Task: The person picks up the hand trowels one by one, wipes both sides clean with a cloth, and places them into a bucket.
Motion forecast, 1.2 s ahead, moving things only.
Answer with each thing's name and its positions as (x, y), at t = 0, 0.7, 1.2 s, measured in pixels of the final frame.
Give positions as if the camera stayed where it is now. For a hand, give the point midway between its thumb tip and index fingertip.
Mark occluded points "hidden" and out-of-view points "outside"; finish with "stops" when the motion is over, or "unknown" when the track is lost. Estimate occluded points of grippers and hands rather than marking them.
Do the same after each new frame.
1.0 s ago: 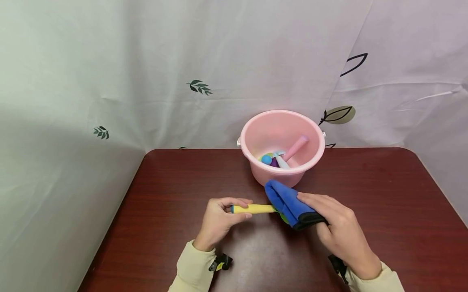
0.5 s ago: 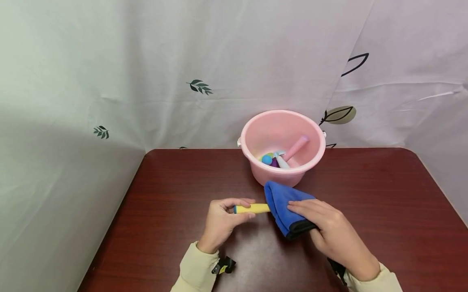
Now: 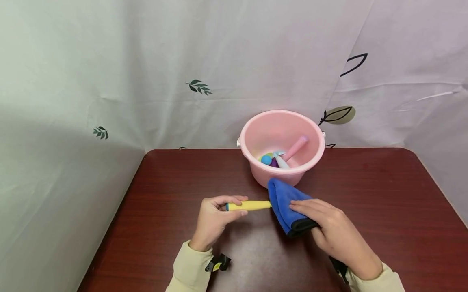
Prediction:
green trowel with yellow handle: (263, 204) (248, 198) (227, 192)
left hand: (243, 210) (224, 205) (202, 198)

